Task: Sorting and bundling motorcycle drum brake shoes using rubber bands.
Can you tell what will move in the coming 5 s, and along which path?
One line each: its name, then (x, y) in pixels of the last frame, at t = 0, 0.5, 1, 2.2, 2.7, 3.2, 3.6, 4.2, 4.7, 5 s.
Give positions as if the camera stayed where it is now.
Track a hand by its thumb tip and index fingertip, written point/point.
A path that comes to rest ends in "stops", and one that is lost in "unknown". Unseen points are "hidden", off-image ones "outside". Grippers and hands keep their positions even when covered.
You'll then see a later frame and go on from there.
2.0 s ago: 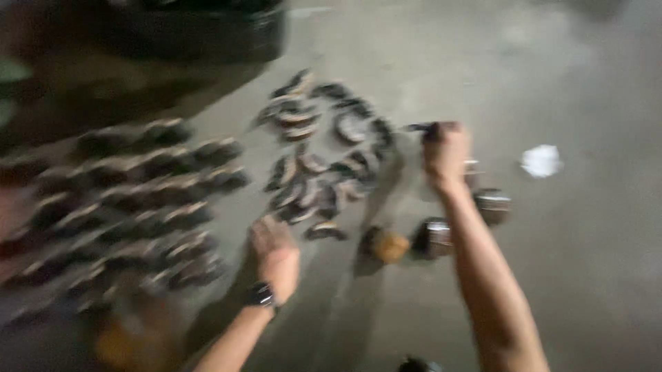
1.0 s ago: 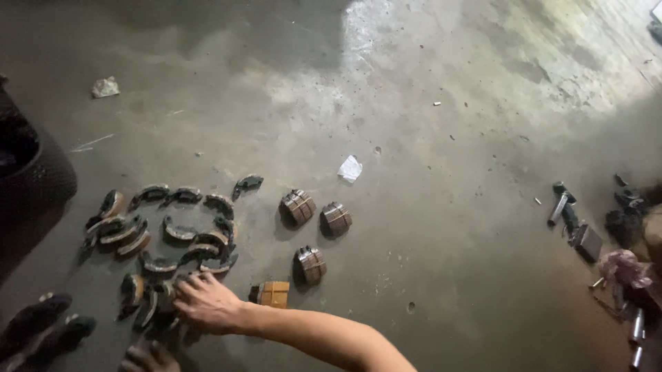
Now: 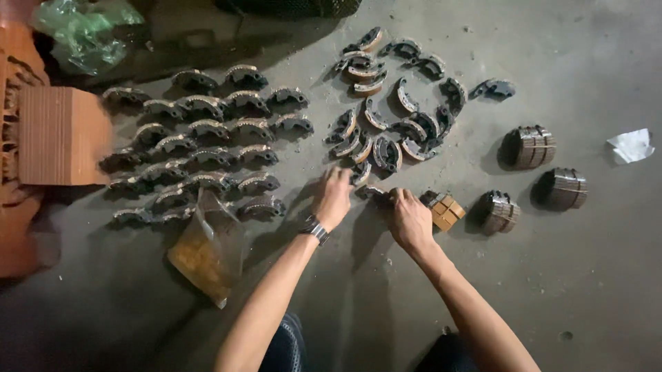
dark curved brake shoe: (378, 194) (380, 192) (380, 192) (501, 116) (489, 96) stops
curved brake shoe with tan lining: (348, 180) (364, 201) (365, 219) (339, 185) (339, 190) (335, 194) (333, 193) (336, 193) (329, 191) (331, 202)
curved brake shoe with tan lining: (354, 60) (354, 60) (354, 60) (354, 60) (354, 60) (354, 60) (345, 69) (387, 182) (379, 227) (381, 222)
left hand: (346, 187)/(349, 175) (339, 207)/(347, 208) (343, 215)/(349, 218) (326, 185)/(328, 179) (318, 199)/(327, 185) (323, 199)/(327, 191) (326, 201)/(329, 190) (328, 195)/(334, 181) (325, 194)/(326, 175) (331, 206)/(341, 201)
right hand: (397, 211)/(398, 197) (391, 209)/(385, 203) (378, 237)/(381, 202) (495, 127)/(502, 111) (497, 86)/(498, 76) (395, 84)/(393, 75) (358, 82)/(367, 67) (388, 193)/(378, 178) (370, 232)/(373, 226) (388, 228)/(390, 214)

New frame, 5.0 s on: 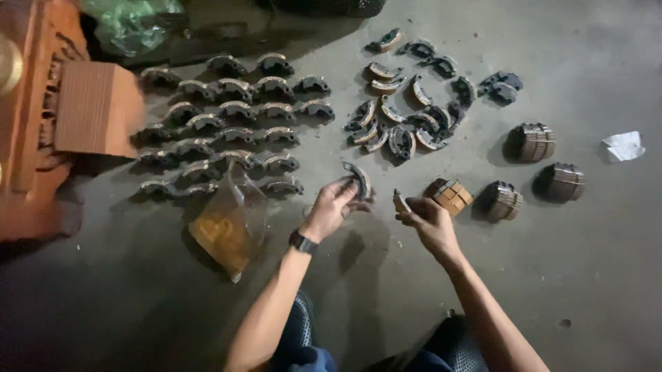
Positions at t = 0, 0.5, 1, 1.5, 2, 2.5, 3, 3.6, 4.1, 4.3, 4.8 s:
curved brake shoe with tan lining: (359, 181) (365, 206) (365, 212) (357, 218) (361, 217) (350, 213) (356, 213) (349, 217) (369, 225) (371, 225) (374, 219)
curved brake shoe with tan lining: (401, 204) (403, 208) (401, 211) (406, 211) (398, 214) (394, 218) (383, 228) (390, 194) stops
left hand: (357, 188)/(365, 183) (361, 210)/(368, 207) (370, 223)/(375, 219) (341, 196)/(370, 216) (346, 199)/(370, 217) (366, 218)/(362, 218) (369, 216)/(369, 213) (345, 196)/(358, 210) (352, 190)/(379, 224) (355, 191)/(373, 230) (362, 197)/(377, 219)
right hand: (406, 212)/(407, 201) (416, 206)/(399, 205) (407, 216)/(398, 216) (393, 227)/(400, 211) (385, 232)/(396, 211) (385, 231)/(393, 222) (397, 226)/(386, 226) (403, 205)/(398, 185) (395, 224)/(389, 215) (398, 230)/(388, 219) (391, 229)/(388, 221)

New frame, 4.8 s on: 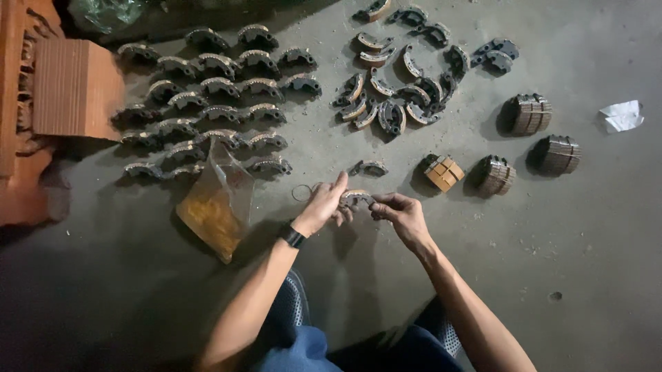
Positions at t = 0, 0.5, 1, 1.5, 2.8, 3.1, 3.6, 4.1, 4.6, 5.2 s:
curved brake shoe with tan lining: (356, 197) (361, 196) (357, 194) (368, 187) hidden hidden (327, 146) stops
curved brake shoe with tan lining: (368, 168) (368, 168) (368, 168) (368, 168) (368, 168) (368, 168) (368, 168) (370, 168) (369, 193) (372, 196)
curved brake shoe with tan lining: (353, 110) (353, 110) (353, 110) (353, 110) (355, 116) (356, 125) (399, 159) (418, 165) (392, 163) (384, 176)
left hand: (343, 174)/(361, 198) (351, 185)/(362, 195) (347, 188)/(358, 194) (362, 205)/(355, 187) (350, 133)/(349, 116) (351, 149)/(347, 134) (372, 180)/(369, 159) (368, 176)/(367, 160) (370, 201)/(367, 186) (366, 195)/(371, 172)
right hand: (375, 207)/(373, 199) (381, 206)/(378, 200) (384, 205)/(379, 195) (381, 195)/(374, 182) (377, 179)/(372, 173) (379, 175)/(372, 171) (406, 165)/(403, 161) (422, 175)/(420, 170) (399, 169)/(404, 161) (393, 175)/(393, 167)

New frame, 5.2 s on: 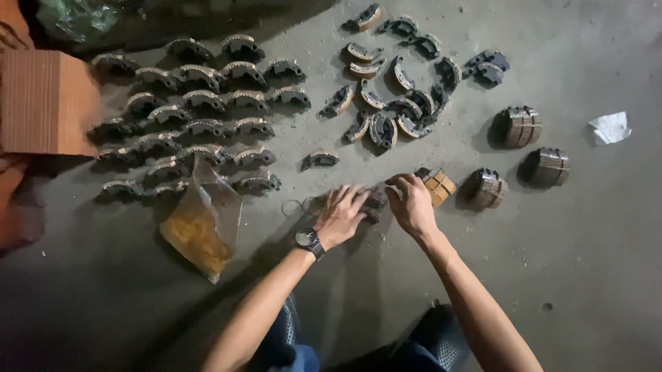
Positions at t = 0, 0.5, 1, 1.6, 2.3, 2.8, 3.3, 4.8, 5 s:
curved brake shoe with tan lining: (379, 193) (363, 192) stops
curved brake shoe with tan lining: (358, 128) (360, 125) (352, 164) (362, 195) (369, 216) (363, 218) (369, 228) (358, 209) (363, 212)
left hand: (361, 211)/(365, 187) (358, 143)/(357, 130) (337, 178)/(350, 171) (332, 188)/(343, 176) (336, 208)/(344, 192) (339, 215)/(343, 197) (342, 225)/(346, 212) (329, 207)/(335, 205) (334, 207)/(341, 207)
right hand: (388, 191)/(388, 183) (376, 188)/(373, 181) (381, 193)/(377, 184) (374, 206)/(369, 183) (372, 217)/(364, 195) (366, 222)/(362, 197) (370, 223)/(367, 202) (390, 198)/(382, 188) (381, 205)/(373, 194)

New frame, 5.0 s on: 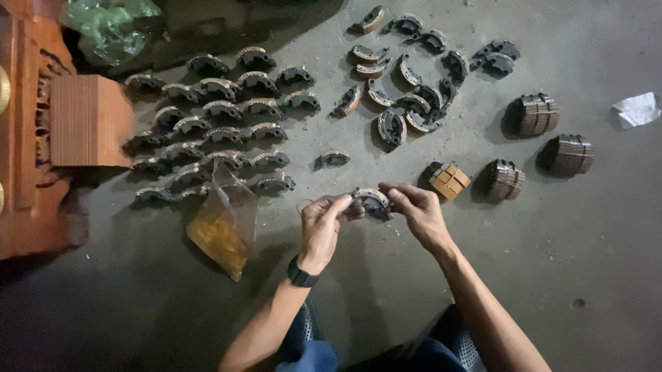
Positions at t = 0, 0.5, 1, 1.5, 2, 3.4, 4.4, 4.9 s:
curved brake shoe with tan lining: (370, 197) (382, 177) (384, 190) (385, 198) (376, 203) stops
curved brake shoe with tan lining: (378, 95) (378, 95) (378, 95) (378, 95) (378, 95) (383, 148) (382, 183) (374, 187)
left hand: (345, 198)/(352, 198) (357, 219)/(364, 218) (355, 214)/(362, 217) (366, 220)/(376, 218) (358, 221)/(364, 218) (328, 175)/(332, 171) (325, 177)/(333, 167) (329, 172)/(335, 163)
right hand: (391, 195)/(383, 186) (395, 183)/(396, 179) (393, 198)/(389, 176) (387, 208)/(387, 191) (386, 206)/(382, 196) (403, 146)/(387, 136) (374, 192)/(377, 174) (433, 193)/(444, 166)

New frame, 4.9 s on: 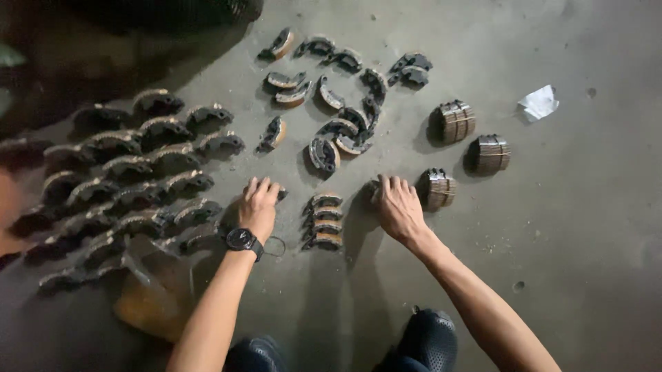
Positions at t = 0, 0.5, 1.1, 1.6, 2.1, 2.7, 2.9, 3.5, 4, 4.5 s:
banded bundle of orange brake shoes: (387, 191) (510, 96) (479, 113) stops
curved brake shoe with tan lining: (326, 155) (326, 155) (326, 155) (317, 147) (286, 202) (272, 220) (278, 219) (222, 194) (256, 203) (258, 200)
curved brake shoe with tan lining: (272, 134) (272, 134) (272, 134) (272, 134) (272, 134) (272, 134) (272, 134) (272, 134) (272, 134) (284, 177)
left hand: (270, 194)/(275, 184) (264, 199)/(276, 184) (264, 200)/(271, 186) (286, 197)/(283, 188) (277, 208)/(288, 188) (272, 229)/(251, 197) (279, 228)/(257, 193) (241, 189)/(234, 177) (250, 206)/(238, 192) (243, 192)/(238, 176)
right hand: (379, 200)/(386, 172) (499, 110)/(522, 86) (373, 130)/(373, 115) (319, 167)/(314, 144) (307, 195)/(292, 195) (300, 214)/(291, 204) (305, 211)/(295, 200) (328, 174)/(332, 165) (257, 173)/(255, 162) (294, 171)/(287, 177)

